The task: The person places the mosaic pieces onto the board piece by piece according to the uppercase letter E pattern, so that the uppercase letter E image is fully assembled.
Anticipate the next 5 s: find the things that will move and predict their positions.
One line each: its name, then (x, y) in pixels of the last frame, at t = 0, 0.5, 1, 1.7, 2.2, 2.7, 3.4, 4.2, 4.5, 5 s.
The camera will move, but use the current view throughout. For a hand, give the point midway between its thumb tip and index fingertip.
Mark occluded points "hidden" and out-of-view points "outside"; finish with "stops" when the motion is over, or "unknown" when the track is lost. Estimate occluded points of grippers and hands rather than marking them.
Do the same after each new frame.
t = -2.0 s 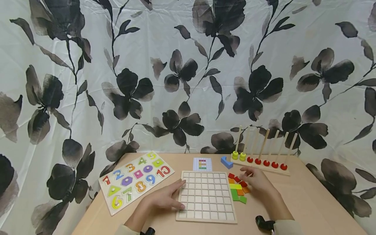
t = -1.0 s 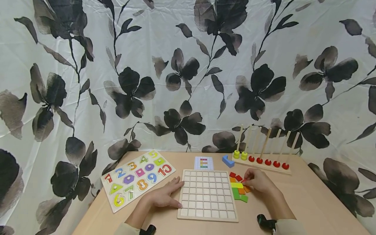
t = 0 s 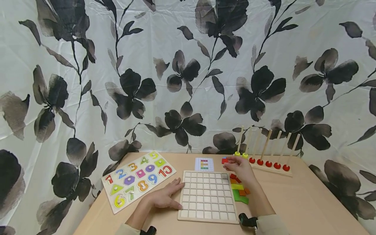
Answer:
red square mosaic tile: (225, 161) (210, 164) (201, 171) (200, 177) stops
right hand: (225, 162) (210, 165) (200, 174) (199, 179) (199, 181) (198, 182) (198, 178) (215, 163) (223, 162) (231, 169)

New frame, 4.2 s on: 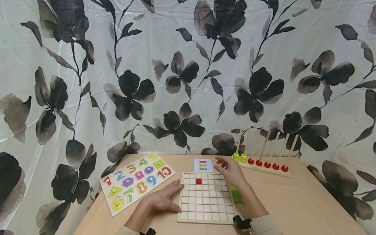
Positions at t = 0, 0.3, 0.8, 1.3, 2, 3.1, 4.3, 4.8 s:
red square mosaic tile: (232, 177) (232, 177) (232, 177) (232, 177) (232, 176) (231, 169) (212, 167) (208, 175)
right hand: (214, 164) (222, 163) (230, 169) (230, 175) (230, 177) (231, 166) (211, 169) (207, 176)

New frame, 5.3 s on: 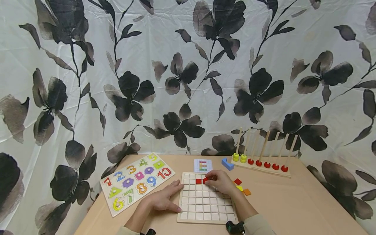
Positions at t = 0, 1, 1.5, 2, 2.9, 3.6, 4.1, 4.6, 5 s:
right hand: (204, 180) (204, 182) (206, 178) (212, 173) (227, 171) (234, 179) (236, 183) stops

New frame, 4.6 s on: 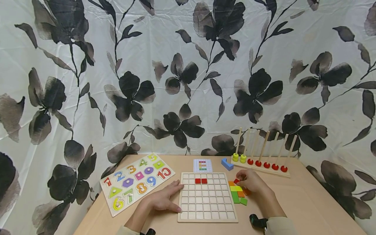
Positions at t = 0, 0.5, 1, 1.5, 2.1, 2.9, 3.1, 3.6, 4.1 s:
red square mosaic tile: (237, 181) (237, 181) (236, 175) (228, 170) (218, 170) (212, 178) stops
right hand: (236, 183) (236, 183) (234, 175) (228, 172) (218, 171) (211, 179) (210, 180) stops

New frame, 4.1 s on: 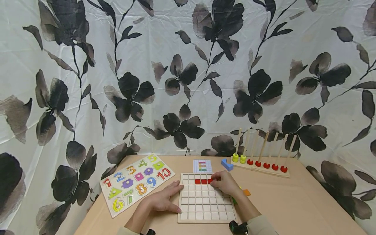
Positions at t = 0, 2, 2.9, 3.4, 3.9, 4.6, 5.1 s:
right hand: (209, 183) (231, 178) (236, 189) stops

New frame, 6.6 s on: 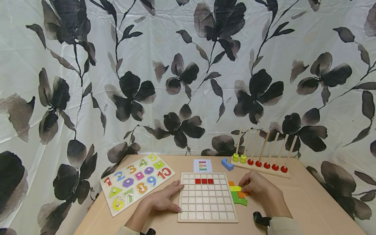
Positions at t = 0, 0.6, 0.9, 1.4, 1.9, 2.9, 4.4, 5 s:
yellow square mosaic tile: (239, 189) (238, 187) (236, 178) (223, 172) (212, 173) (201, 178) (198, 186) (198, 187)
right hand: (240, 190) (239, 188) (236, 178) (224, 172) (212, 175) (201, 179) (197, 188) (198, 188)

